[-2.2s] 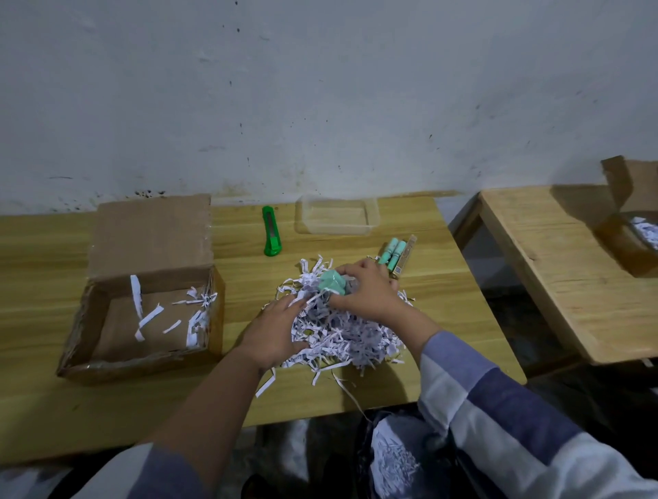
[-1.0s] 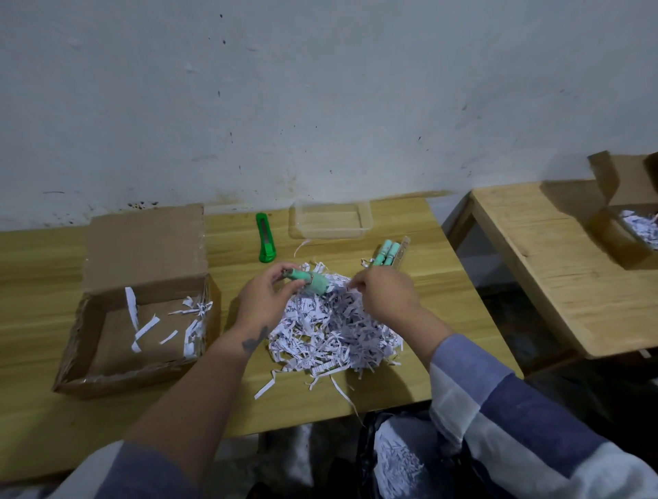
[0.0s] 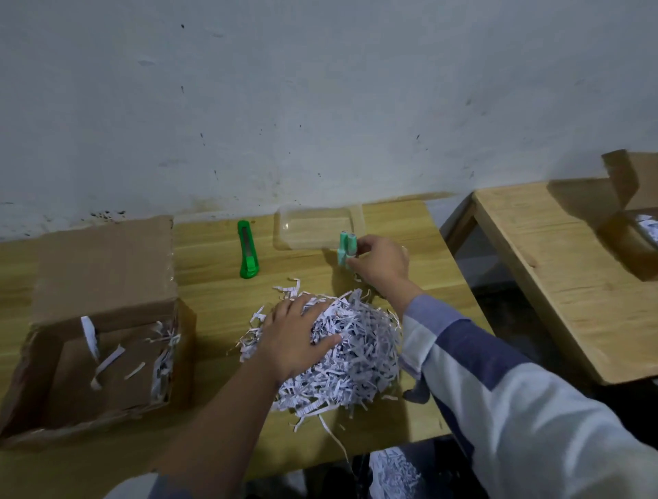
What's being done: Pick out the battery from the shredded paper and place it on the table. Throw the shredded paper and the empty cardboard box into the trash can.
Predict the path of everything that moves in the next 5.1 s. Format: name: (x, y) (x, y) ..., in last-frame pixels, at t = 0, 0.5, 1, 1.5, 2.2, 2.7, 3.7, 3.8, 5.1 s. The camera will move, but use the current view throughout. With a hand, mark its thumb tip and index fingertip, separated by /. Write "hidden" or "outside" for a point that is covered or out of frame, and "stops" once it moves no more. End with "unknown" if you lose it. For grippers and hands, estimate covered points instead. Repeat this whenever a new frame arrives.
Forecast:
pile of white shredded paper: (331, 352) (331, 352) (331, 352) (331, 352) (323, 348) (322, 330) (513, 438) (520, 474) (396, 478)
left hand: (339, 333)/(326, 296) (346, 276)/(351, 270) (366, 281)/(364, 252) (341, 277)/(349, 269) (304, 406)/(294, 303) (312, 358)/(318, 287) outside/(492, 423) outside/(504, 455) (506, 494)/(491, 458)
right hand: (343, 256)/(351, 244) (382, 249)/(400, 238) (369, 259)/(389, 240) (378, 263)/(401, 246) (338, 378)/(342, 296) (331, 361)/(328, 298) outside/(561, 497) outside (538, 487)/(533, 474)

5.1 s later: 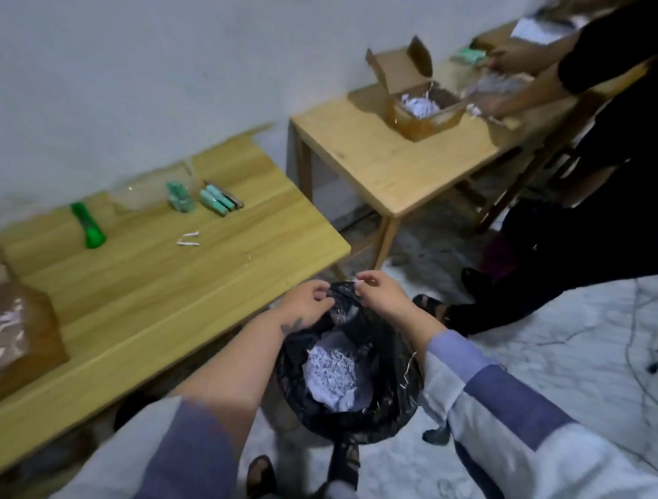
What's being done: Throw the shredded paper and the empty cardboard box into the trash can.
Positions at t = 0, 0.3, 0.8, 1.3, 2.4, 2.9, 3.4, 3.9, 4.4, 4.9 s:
open cardboard box with wide lid: (26, 331) (26, 331) (26, 331) (26, 331) (26, 331) (26, 331) outside outside (108, 283) (354, 336)
left hand: (332, 299)/(328, 287) (261, 277)/(256, 264) (222, 295)/(185, 259) (227, 295)/(187, 263) (227, 297)/(189, 263) (111, 306)/(92, 277) outside outside (54, 289)/(45, 252) (294, 326)/(287, 291)
right hand: (353, 286)/(353, 283) (292, 261)/(290, 256) (194, 249)/(186, 245) (225, 257)/(209, 249) (349, 303)/(335, 296) (225, 274)/(213, 269) outside/(5, 270) outside/(1, 234) (164, 237)/(173, 209) (404, 303)/(406, 271)

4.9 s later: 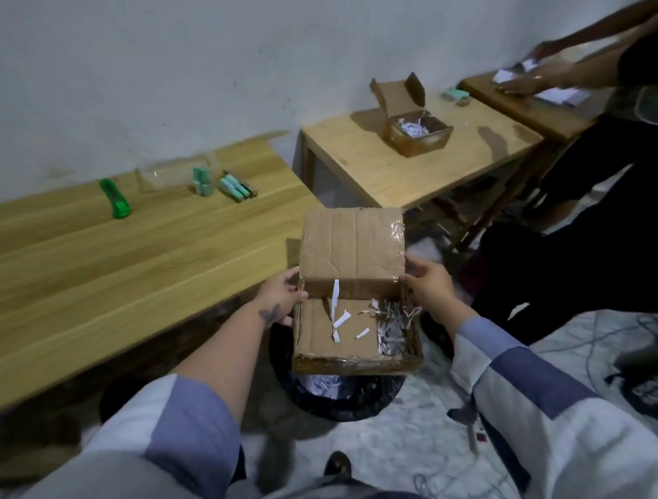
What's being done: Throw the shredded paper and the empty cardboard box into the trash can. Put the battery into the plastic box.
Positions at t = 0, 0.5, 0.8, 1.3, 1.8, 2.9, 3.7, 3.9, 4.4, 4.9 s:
mint green battery bundle: (203, 181) (203, 181) (203, 181) (203, 181) (203, 181) (203, 179) (215, 184) (213, 172) (155, 158) (151, 160)
mint green battery bundle with brown piece: (236, 186) (236, 186) (236, 186) (236, 186) (236, 186) (227, 188) (231, 187) (231, 187) (176, 165) (184, 169)
open cardboard box with wide lid: (355, 303) (361, 370) (341, 356) (331, 357) (331, 357) hidden hidden hidden hidden hidden
left hand: (304, 293)/(299, 266) (324, 352)/(324, 337) (326, 335)/(321, 342) (330, 325)/(326, 321) (275, 246)/(270, 245) (168, 174)/(139, 159) (172, 170)/(139, 160) (171, 172)/(140, 165) (167, 174)/(141, 165) (165, 172)/(134, 162)
right hand: (398, 278)/(400, 254) (399, 349)/(403, 334) (371, 347)/(376, 336) (367, 334)/(364, 327) (334, 251)/(330, 243) (194, 186)/(213, 174) (214, 193)/(221, 179) (212, 181)/(220, 170) (163, 167)/(162, 157) (182, 169)/(165, 153)

